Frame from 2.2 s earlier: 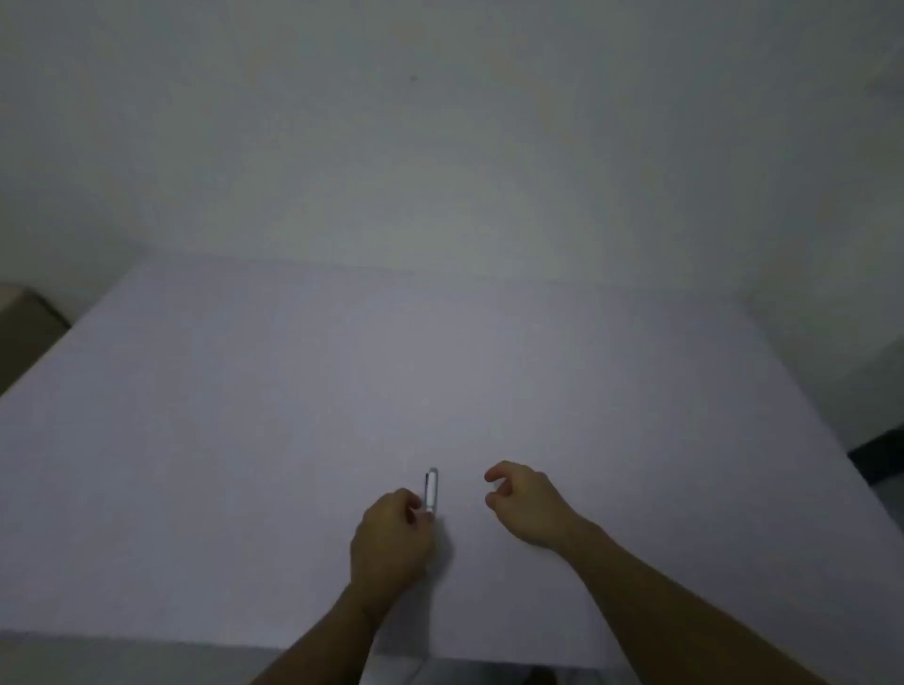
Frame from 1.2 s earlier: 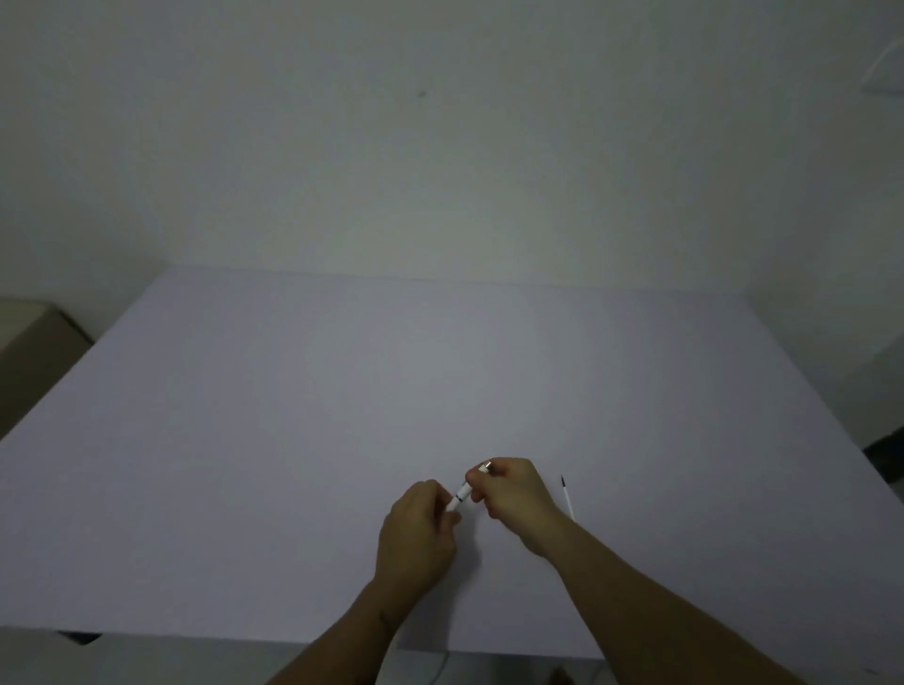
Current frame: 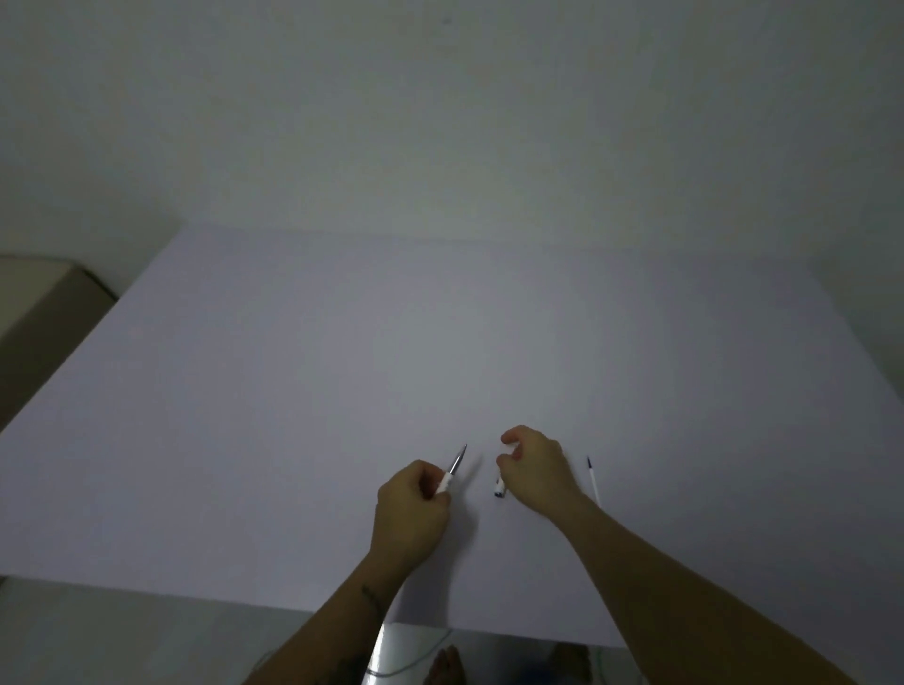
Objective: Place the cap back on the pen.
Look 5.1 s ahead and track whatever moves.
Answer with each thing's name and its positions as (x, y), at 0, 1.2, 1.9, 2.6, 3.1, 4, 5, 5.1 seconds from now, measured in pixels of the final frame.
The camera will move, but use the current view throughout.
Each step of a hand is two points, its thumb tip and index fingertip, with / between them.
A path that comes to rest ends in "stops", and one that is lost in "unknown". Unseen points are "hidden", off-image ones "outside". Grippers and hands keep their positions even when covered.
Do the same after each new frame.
white pen barrel: (444, 486) (472, 458) (484, 450) (478, 450) (476, 452) (474, 454) (469, 467) (471, 467)
silver pen tip cone: (458, 459) (500, 428) (506, 429) (499, 431) (499, 431) (496, 431) (489, 443) (495, 437)
left hand: (444, 491)/(448, 485) (483, 456)/(475, 459) (464, 450)/(484, 469) (462, 450)/(476, 464) (459, 454)/(474, 471) (457, 455)/(471, 471) (450, 467)/(472, 488) (451, 467)/(473, 488)
right hand: (504, 458)/(502, 442) (505, 437)/(484, 431) (499, 431)/(493, 428) (493, 438)/(503, 407) (494, 441)/(506, 408) (491, 444)/(501, 413) (491, 452)/(497, 418) (499, 449)/(503, 415)

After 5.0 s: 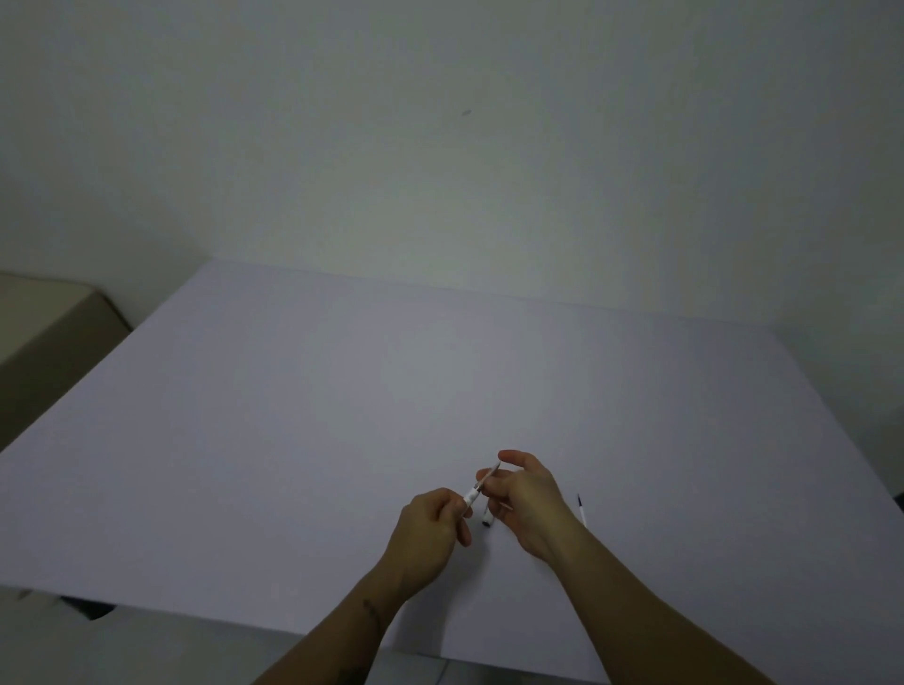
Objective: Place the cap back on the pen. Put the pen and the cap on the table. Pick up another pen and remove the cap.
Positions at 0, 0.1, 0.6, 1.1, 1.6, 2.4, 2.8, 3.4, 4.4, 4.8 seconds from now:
white pen barrel: (469, 499) (470, 499) (454, 510) (431, 501) (444, 509) (446, 536) (431, 527) (489, 515) (510, 522) (516, 525)
silver pen tip cone: (489, 476) (494, 471) (508, 447) (487, 463) (469, 478) stops
clear refill with dark ink: hidden hidden (463, 482) (434, 478) (447, 487) (482, 476) (479, 493) (612, 523) (627, 532) (627, 532)
white refill with black tip: (582, 513) (582, 513) (582, 513) (582, 513) (582, 513) (582, 513) (582, 513) (582, 513) (579, 506) (554, 471)
left hand: (451, 498)/(471, 519) (452, 497)/(472, 519) (449, 514)/(452, 523) (436, 505)/(431, 515) (450, 513)/(442, 524) (450, 538)/(439, 549) (427, 529)/(436, 539) (493, 519)/(485, 529) (512, 528)/(508, 536) (516, 530)/(514, 534)
right hand: (489, 487)/(495, 456) (497, 484)/(501, 453) (507, 451)/(523, 432) (474, 472)/(476, 450) (484, 481)/(481, 466) (486, 461)/(479, 469) (485, 482)/(473, 484) (617, 520)/(618, 514) (575, 530)/(578, 526) (551, 481)/(546, 477)

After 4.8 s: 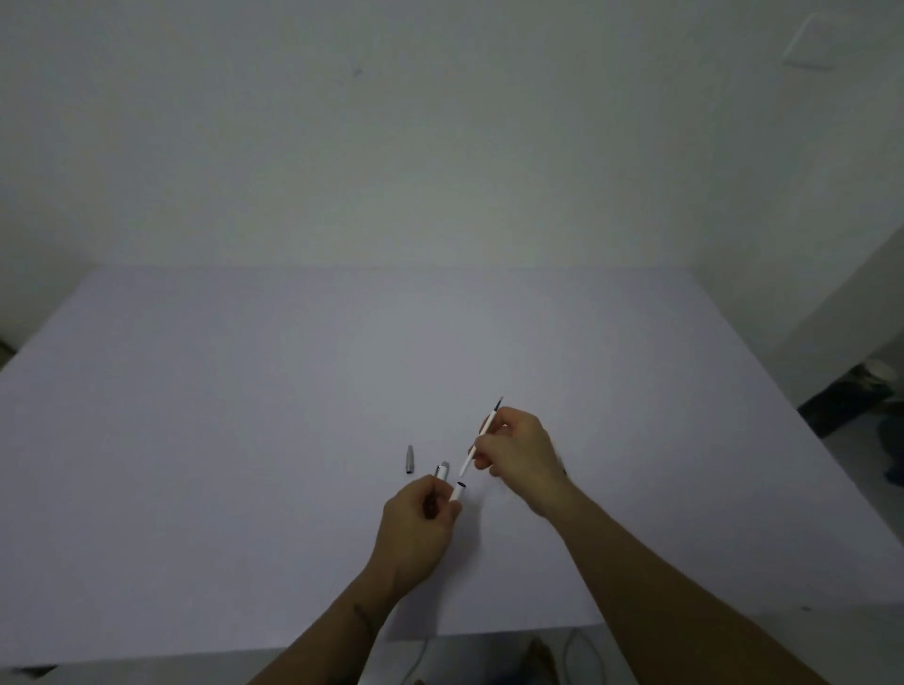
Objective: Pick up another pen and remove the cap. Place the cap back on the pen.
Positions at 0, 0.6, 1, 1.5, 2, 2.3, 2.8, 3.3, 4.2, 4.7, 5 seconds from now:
white pen barrel: (456, 494) (435, 496) (392, 490) (357, 482) (365, 479) (369, 481) (385, 480) (401, 483) (425, 469) stops
silver pen tip cone: (410, 459) (410, 459) (410, 459) (398, 440) (384, 416) (389, 433) (403, 453) (420, 453) (448, 444) (448, 446) (449, 452)
white refill with black tip: (482, 436) (440, 462) (388, 466) (362, 455) (370, 454) (375, 460) hidden hidden hidden hidden hidden
left hand: (457, 499)/(455, 504) (435, 500)/(437, 505) (392, 496)/(396, 501) (364, 489)/(356, 489) (370, 485)/(362, 487) (375, 487)/(366, 488) (384, 486)/(385, 483) (402, 485)/(402, 485) (429, 474)/(423, 476) stops
right hand: (484, 446)/(479, 443) (441, 483)/(440, 483) (449, 461)/(438, 449) (404, 454)/(408, 441) (384, 412)/(383, 402) (386, 431)/(384, 417) (391, 451)/(395, 462) (404, 456)/(410, 466) (442, 449)/(431, 450) (443, 449)/(442, 459) (444, 443)/(449, 458)

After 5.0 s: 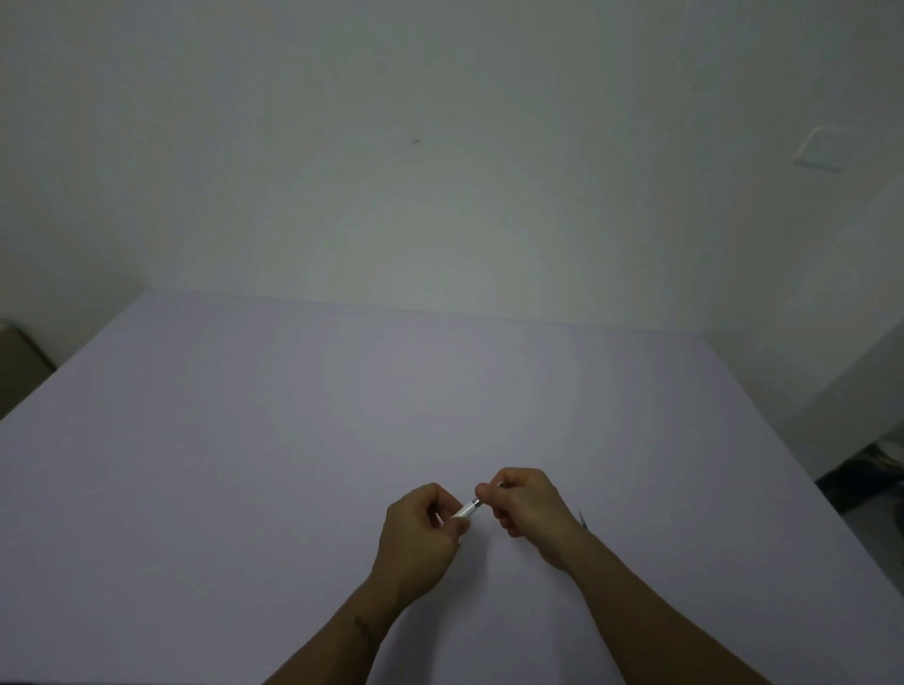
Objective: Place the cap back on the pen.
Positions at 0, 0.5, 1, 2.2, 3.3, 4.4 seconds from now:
right hand: (478, 489)/(482, 504) (474, 493)/(483, 512) (470, 487)/(479, 509) (468, 504)/(463, 510) (477, 511)/(464, 511) (478, 512)/(463, 510)

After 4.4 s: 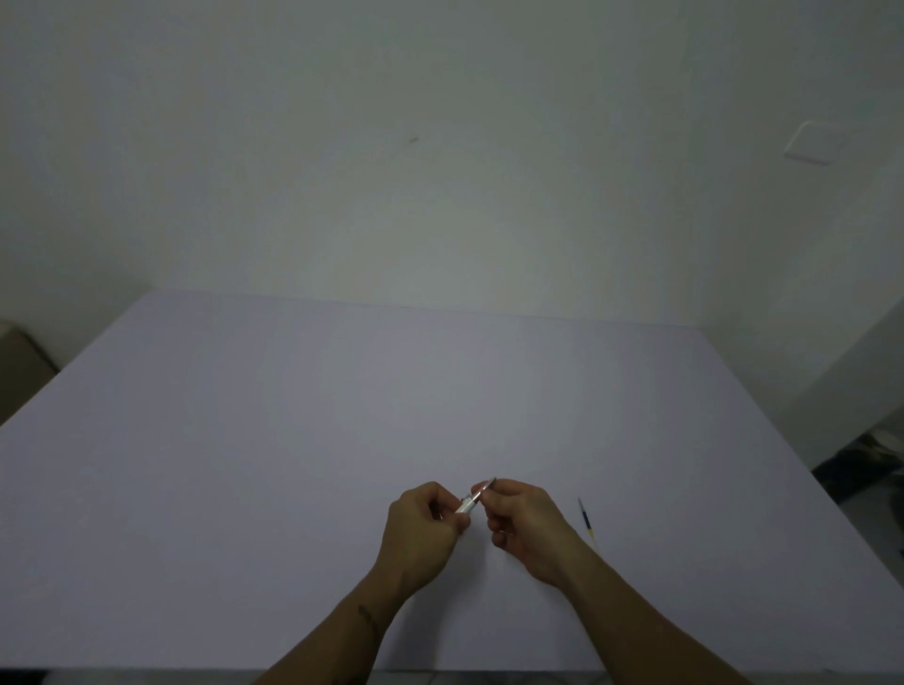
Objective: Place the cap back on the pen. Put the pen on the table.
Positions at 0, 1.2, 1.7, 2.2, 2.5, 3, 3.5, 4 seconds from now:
white pen barrel: (463, 507) (438, 502) (413, 512) (421, 503) (437, 502) (445, 511) (464, 506) (484, 500)
white pen cap with clip: (464, 511) (464, 511) (472, 477) (476, 438) (479, 441) (474, 476) (501, 476) (515, 454)
silver pen tip cone: (483, 489) (453, 480) (429, 492) (436, 483) (451, 485) hidden hidden hidden
left hand: (466, 514)/(464, 515) (437, 510)/(437, 511) (419, 521)/(412, 518) (425, 512)/(422, 512) (440, 509)/(439, 509) (437, 513)/(445, 521) (457, 509)/(465, 518) (484, 512)/(484, 506)
right hand: (481, 498)/(467, 496) (486, 514)/(488, 497) (462, 502)/(481, 485) (472, 459)/(477, 451) (477, 455)/(482, 445) (474, 483)/(467, 474) (490, 487)/(480, 470) (496, 473)/(490, 458)

